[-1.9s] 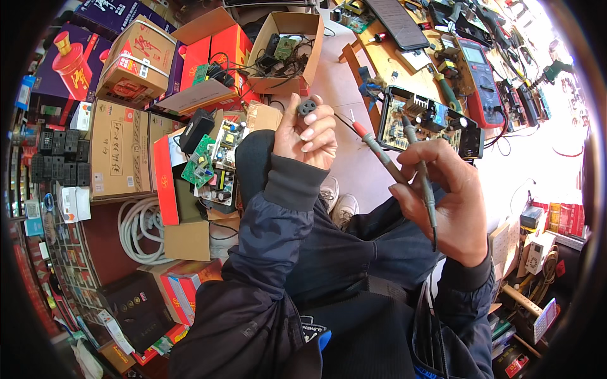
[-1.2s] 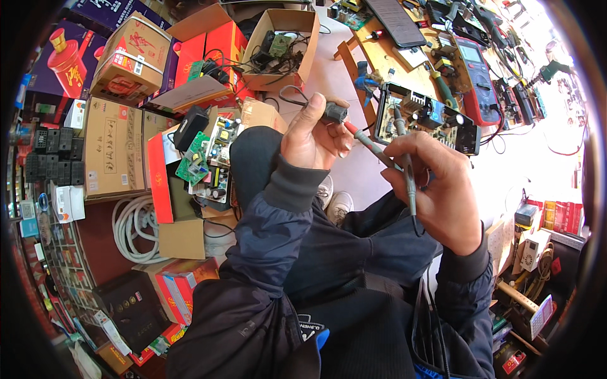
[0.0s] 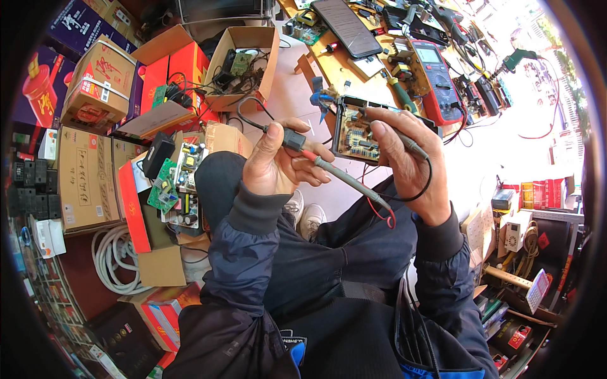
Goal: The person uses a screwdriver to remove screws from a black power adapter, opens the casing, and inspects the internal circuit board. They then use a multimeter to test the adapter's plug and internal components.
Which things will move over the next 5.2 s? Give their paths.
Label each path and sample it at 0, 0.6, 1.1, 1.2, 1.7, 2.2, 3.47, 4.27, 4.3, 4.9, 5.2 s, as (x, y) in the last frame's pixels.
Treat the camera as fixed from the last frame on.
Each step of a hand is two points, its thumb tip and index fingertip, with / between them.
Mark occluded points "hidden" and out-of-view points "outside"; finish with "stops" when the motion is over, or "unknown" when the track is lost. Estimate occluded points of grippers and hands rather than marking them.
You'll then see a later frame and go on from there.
black power plug with cord: (293, 139) (292, 140) (292, 140) (292, 140) (291, 140) (269, 136) (213, 143) (223, 141) (223, 141) (241, 138) (265, 134)
red-tipped grey multimeter probe: (345, 177) (344, 177) (343, 177) (344, 177) (342, 176) (329, 171) (283, 178) (291, 175) (291, 174) (309, 175) (328, 165)
black-tipped grey multimeter probe: (398, 135) (392, 129) (391, 130) (391, 130) (391, 130) (393, 133) (397, 135) (390, 127) (390, 127) (387, 115) (410, 135)
left hand: (259, 124)/(300, 121) (259, 124)/(299, 122) (259, 124)/(299, 122) (261, 124)/(299, 123) (260, 124)/(299, 123) (235, 123)/(272, 117) (179, 138)/(214, 119) (187, 135)/(222, 117) (187, 135)/(222, 117) (204, 128)/(245, 115) (229, 122)/(272, 115)
right hand: (377, 126)/(371, 113) (373, 123)/(372, 123) (370, 122)/(374, 122) (370, 122)/(374, 122) (369, 123)/(375, 121) (370, 127)/(374, 124) (373, 128)/(376, 125) (368, 127)/(373, 122) (368, 127)/(373, 122) (369, 120)/(371, 117) (380, 130)/(376, 123)

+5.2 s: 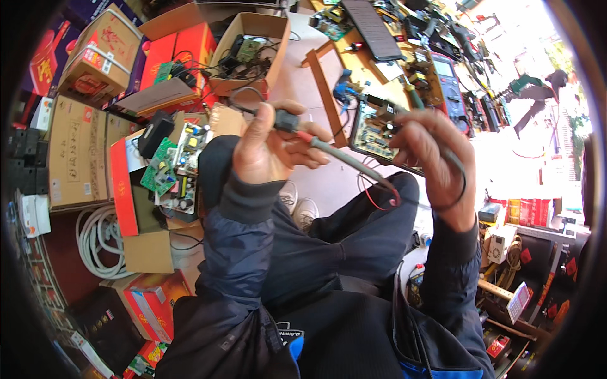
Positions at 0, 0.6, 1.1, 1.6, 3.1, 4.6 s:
black power plug with cord: (285, 121) (287, 119) (297, 129) (298, 137) stops
red-tipped grey multimeter probe: (345, 159) (356, 156) (357, 158) (356, 171) (356, 176) (356, 177)
black-tipped grey multimeter probe: (432, 140) (398, 173) (404, 174) (416, 157) (409, 117) (408, 113)
left hand: (249, 104)/(295, 103) (248, 104)/(298, 103) (261, 105)/(311, 114) (262, 110)/(310, 124) (268, 111)/(313, 128) (266, 113)/(313, 126)
right hand: (407, 132)/(400, 125) (379, 180)/(381, 171) (381, 181)/(380, 176) (389, 157)/(388, 143) (388, 105)/(383, 115) (386, 114)/(387, 114)

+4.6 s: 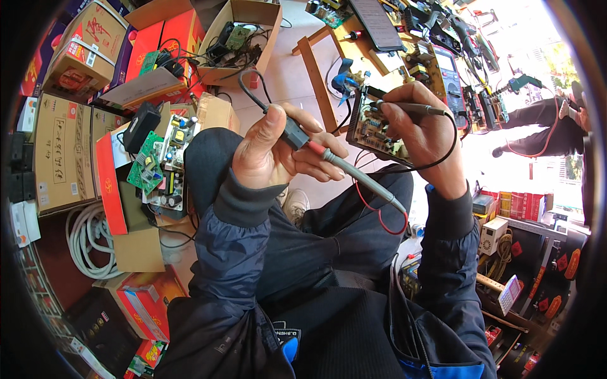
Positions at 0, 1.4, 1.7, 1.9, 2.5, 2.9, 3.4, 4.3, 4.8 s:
black power plug with cord: (294, 134) (273, 127) (273, 119) (286, 114) (301, 119) (294, 113) (295, 116) (288, 116) (294, 118)
red-tipped grey multimeter probe: (357, 174) (332, 154) (343, 137) (352, 136) (358, 151) (353, 127) stops
black-tipped grey multimeter probe: (411, 108) (394, 109) (403, 114) (408, 115) (413, 122) (401, 126) (399, 127) (392, 132) (395, 134)
left hand: (259, 104)/(310, 119) (244, 102)/(282, 111) (244, 100)/(280, 96) (253, 99)/(293, 98) (272, 97)/(316, 104) (272, 97)/(308, 99) (271, 98)/(308, 104) (261, 96)/(301, 99) (268, 100)/(304, 103)
right hand: (388, 108)/(389, 108) (378, 107)/(382, 106) (380, 111)/(383, 109) (385, 112)/(385, 111) (380, 113)/(387, 116) (372, 131)/(384, 123) (370, 131)/(384, 122) (364, 136)/(376, 121) (366, 136)/(378, 124)

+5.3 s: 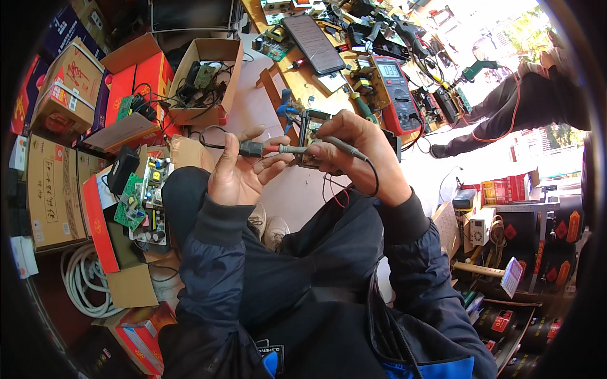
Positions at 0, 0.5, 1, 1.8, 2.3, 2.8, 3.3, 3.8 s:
black power plug with cord: (250, 149) (253, 151) (255, 151) (267, 168) (286, 215) (302, 231) (311, 237) (312, 236)
red-tipped grey multimeter probe: (299, 150) (304, 155) (309, 156) (325, 186) (382, 228) (338, 235) stops
black-tipped grey multimeter probe: (343, 147) (349, 140) (355, 125) (362, 201) (389, 239) (347, 242) stops
left hand: (222, 135)/(259, 128) (225, 135)/(262, 129) (226, 134)/(265, 131) (235, 150)/(278, 150) (264, 206)/(292, 206) (281, 217)/(313, 224) (286, 218)/(321, 225) (286, 218)/(314, 234)
right hand: (314, 147)/(324, 142) (326, 138)/(327, 136) (325, 120)/(332, 127) (340, 197)/(340, 180) (361, 239)/(371, 217) (321, 249)/(329, 219) (323, 247)/(329, 221) (324, 243)/(331, 219)

